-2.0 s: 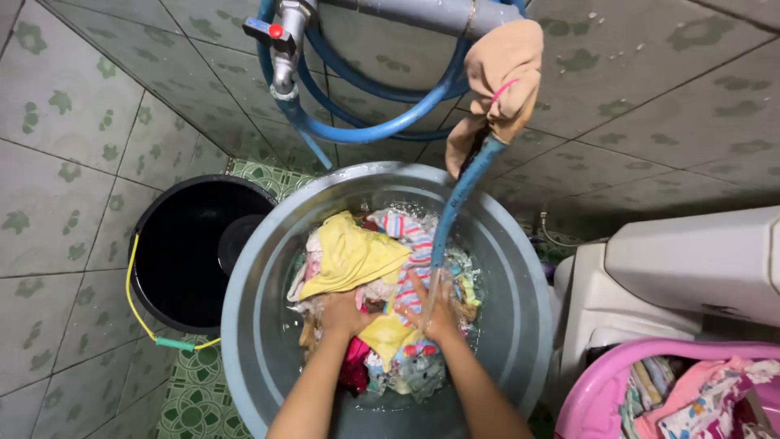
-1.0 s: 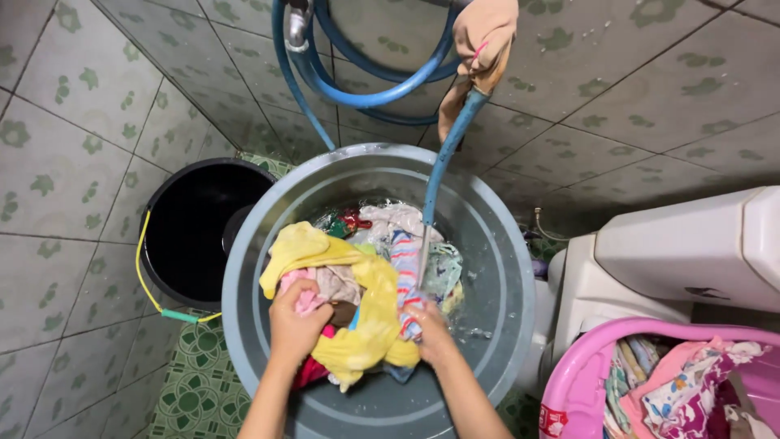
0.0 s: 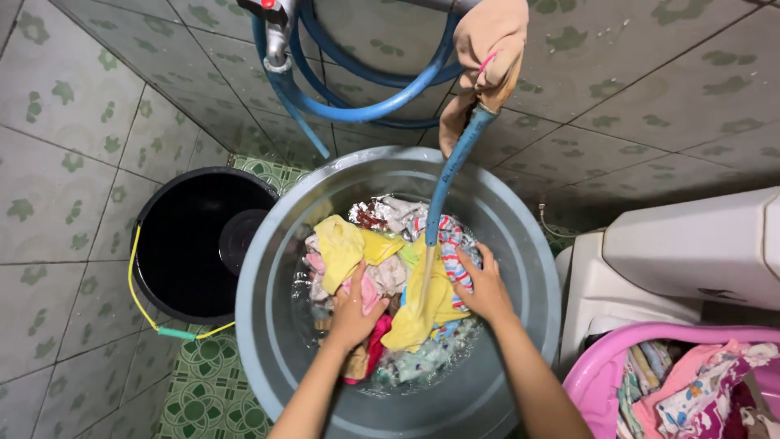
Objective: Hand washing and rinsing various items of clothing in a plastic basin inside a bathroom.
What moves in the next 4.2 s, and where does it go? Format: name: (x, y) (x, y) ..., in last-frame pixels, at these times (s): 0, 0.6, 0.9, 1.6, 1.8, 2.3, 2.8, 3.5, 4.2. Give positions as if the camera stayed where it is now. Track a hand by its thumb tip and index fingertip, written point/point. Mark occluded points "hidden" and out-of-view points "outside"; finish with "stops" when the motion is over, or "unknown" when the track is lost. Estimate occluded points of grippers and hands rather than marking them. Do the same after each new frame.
bunch of wet mixed clothes: (390, 290) (385, 289) (387, 288) (391, 303) (392, 299) (385, 305) (385, 305) (389, 292) (394, 306)
yellow garment: (396, 274) (352, 256) (355, 247) (425, 345) (433, 323) (427, 303) (415, 287) (380, 272) (394, 342)
left hand: (387, 304)/(360, 262) (378, 304)/(370, 257) (380, 292)/(378, 240) (349, 279)/(337, 266) (363, 298)/(347, 272) (416, 264)/(415, 262) (394, 266)/(388, 260) (371, 316)/(373, 273) (364, 384)/(390, 348)
right hand: (456, 286)/(456, 249) (381, 318)/(384, 256) (382, 302)/(394, 252) (473, 300)/(476, 292) (489, 291)/(493, 278) (432, 295)/(433, 273) (425, 282)/(416, 275) (394, 319)/(391, 267) (419, 392)/(411, 348)

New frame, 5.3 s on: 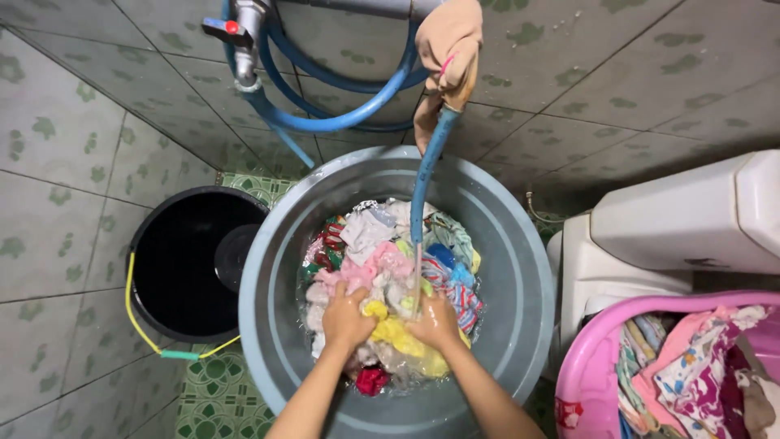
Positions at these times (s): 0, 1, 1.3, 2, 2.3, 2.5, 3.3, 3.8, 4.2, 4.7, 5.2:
yellow garment: (396, 332) (391, 341) (387, 333) (397, 254) stops
left hand: (375, 318)/(367, 291) (372, 320)/(358, 296) (372, 333)/(391, 280) (380, 305)/(384, 285) (391, 331)/(384, 314) (387, 342)/(394, 317) (390, 271)/(376, 247) (377, 261)/(351, 219) (351, 270)/(336, 248) (358, 310)/(352, 277) (374, 350)/(389, 306)
right hand: (407, 322)/(413, 293) (436, 313)/(447, 295) (400, 334)/(392, 286) (387, 313)/(396, 291) (403, 333)/(405, 308) (431, 340)/(431, 318) (394, 277)/(410, 265) (415, 263)/(429, 219) (434, 277)/(440, 260) (445, 314)/(459, 292) (395, 348)/(402, 299)

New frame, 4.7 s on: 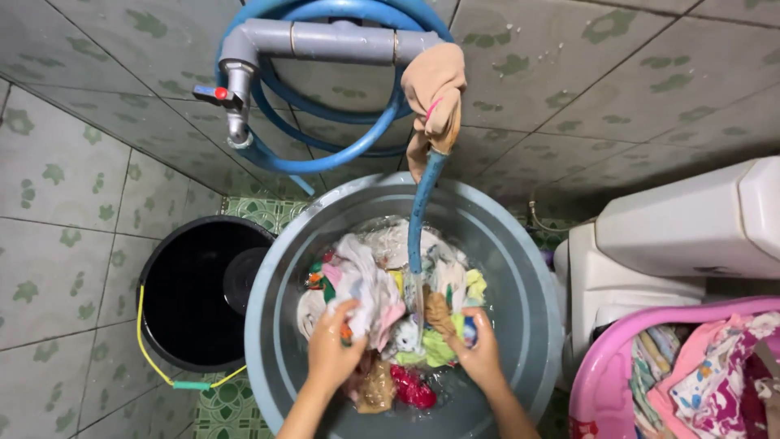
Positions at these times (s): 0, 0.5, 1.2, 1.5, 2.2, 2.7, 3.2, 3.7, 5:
bunch of wet mixed clothes: (390, 317) (390, 313) (392, 310) (388, 317) (392, 307) (391, 305) (390, 310) (396, 331) (406, 314)
yellow garment: (397, 280) (397, 280) (397, 280) (397, 280) (397, 280) hidden hidden hidden (393, 325)
left hand: (362, 337)/(355, 304) (381, 374)/(394, 328) (371, 320)/(356, 303) (385, 341)/(363, 308) (394, 315)/(389, 298) (358, 327)/(335, 279) (331, 300)/(331, 289) (341, 310)/(339, 293) (368, 287)/(368, 268)
right hand: (450, 335)/(463, 312) (402, 371)/(407, 321) (435, 306)/(436, 275) (453, 313)/(463, 303) (394, 312)/(402, 279) (356, 323)/(378, 268) (401, 329)/(401, 314) (470, 342)/(471, 312) (444, 338)/(445, 335)

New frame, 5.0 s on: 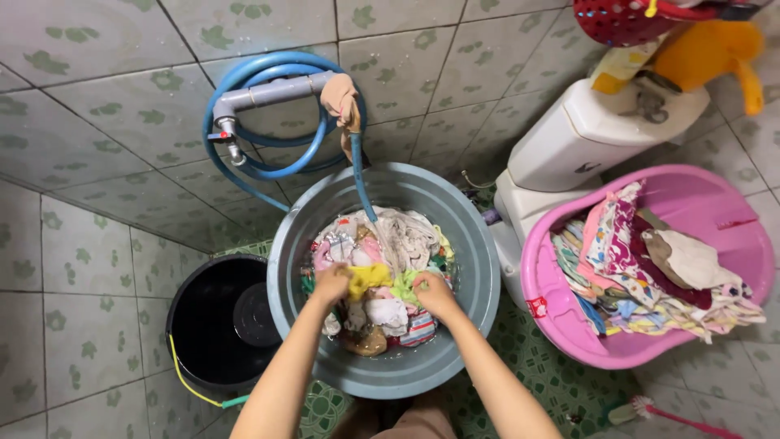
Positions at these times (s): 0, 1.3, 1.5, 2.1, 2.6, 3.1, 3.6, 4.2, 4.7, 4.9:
bunch of wet mixed clothes: (380, 278) (364, 257) (365, 258) (414, 303) stops
yellow garment: (368, 279) (353, 272) (371, 266) stops
magenta and white floral garment: (623, 238) (623, 238) (623, 238) (623, 238) (623, 238) (623, 238) (623, 224) (670, 251) (600, 217) (528, 206)
dark red patterned garment: (652, 268) (652, 268) (652, 268) (652, 268) (652, 268) (652, 268) (641, 245) (656, 274) (621, 175) (563, 164)
small white garment: (691, 260) (691, 260) (691, 260) (691, 260) (691, 260) (691, 260) (691, 261) (686, 226) (680, 185) (635, 174)
tan garment: (659, 252) (659, 252) (659, 252) (659, 252) (659, 252) (659, 252) (657, 254) (639, 231) (622, 209) (550, 189)
left hand: (346, 270)/(343, 258) (341, 268)/(335, 251) (346, 267)/(344, 249) (398, 250)/(402, 251) (479, 213)/(475, 214) (549, 238)/(545, 234) (592, 277)/(588, 269) (613, 244)/(588, 240) (556, 196)/(574, 203) (505, 185)/(532, 187)
right hand: (415, 286)/(415, 284) (377, 282)/(374, 281) (378, 276)/(372, 280) (418, 241)/(421, 235) (493, 234)/(493, 218) (545, 247)/(545, 236) (624, 290)/(653, 258) (681, 277)/(686, 273) (629, 244)/(629, 230) (559, 246)/(557, 209)

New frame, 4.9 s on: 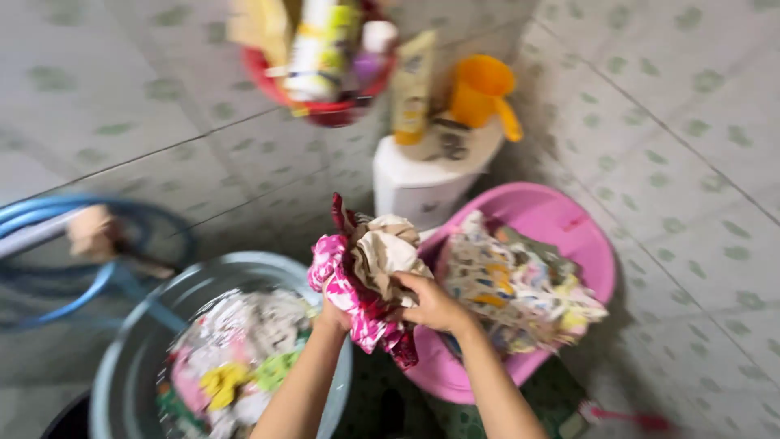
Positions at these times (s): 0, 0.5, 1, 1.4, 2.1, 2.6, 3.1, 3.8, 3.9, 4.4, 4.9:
magenta and white floral garment: (345, 287) (142, 420) outside outside outside (208, 380) (196, 373) (193, 363) (194, 372) (194, 344) (218, 398)
dark red patterned garment: (353, 244) outside outside outside (92, 428) (149, 359) (161, 350) (182, 333) (176, 345) (207, 344) (175, 380)
small white garment: (388, 254) (124, 357) (110, 406) outside outside hidden hidden hidden hidden hidden hidden
tan garment: (366, 262) (216, 361) (140, 410) (151, 389) (255, 314) (283, 341) hidden hidden hidden hidden hidden
left hand: (343, 259)/(370, 253) (180, 359)/(205, 343) outside/(121, 419) outside (162, 372)/(180, 361) (210, 365)/(218, 366) (193, 361)/(194, 359) (195, 362)/(206, 341) (192, 365)/(205, 344) (162, 343)/(170, 335) (222, 372)/(213, 351)
right hand: (392, 314)/(387, 275) (246, 280)/(237, 266) (230, 286)/(242, 279) (197, 383)/(189, 352) (250, 311)/(237, 279) (261, 309)/(264, 303) (254, 286)/(267, 284) (246, 332)/(242, 305) (241, 336)/(234, 316) (268, 265)/(264, 261) (259, 287)/(257, 271)

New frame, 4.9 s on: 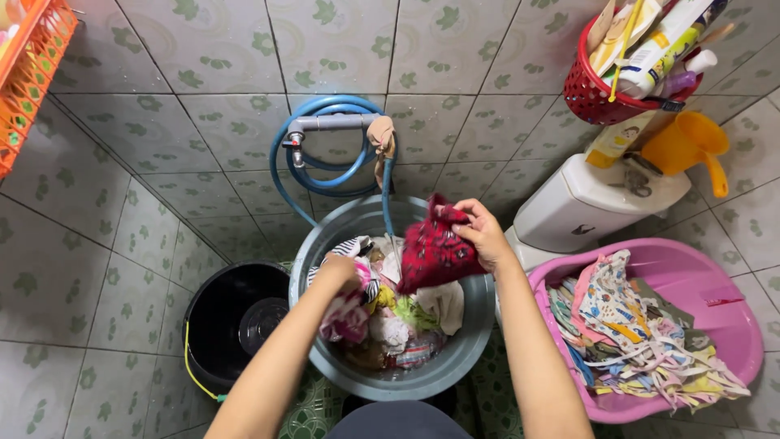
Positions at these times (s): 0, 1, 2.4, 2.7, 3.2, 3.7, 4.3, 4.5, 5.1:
magenta and white floral garment: (347, 305) (325, 294) (400, 262) (401, 274) (365, 265) (399, 276) (399, 262) (380, 287) (400, 275)
dark red patterned garment: (436, 250) (398, 259) (422, 324) stops
black and white striped garment: (345, 262) (358, 286) stops
left hand: (354, 286)/(349, 268) (349, 238)/(361, 215) (391, 267)/(388, 253) (396, 271)/(398, 256) (382, 269)/(378, 254) (368, 260)/(351, 231) (377, 255)/(405, 238) (374, 263)/(403, 259) (364, 253)/(374, 240)
right hand: (454, 224)/(456, 211) (439, 269)/(442, 254) (421, 256)/(420, 249) (411, 253)/(418, 240) (424, 251)/(429, 228) (423, 265)/(443, 261) (424, 268)/(433, 230) (423, 267)/(424, 252) (409, 277)/(407, 248)

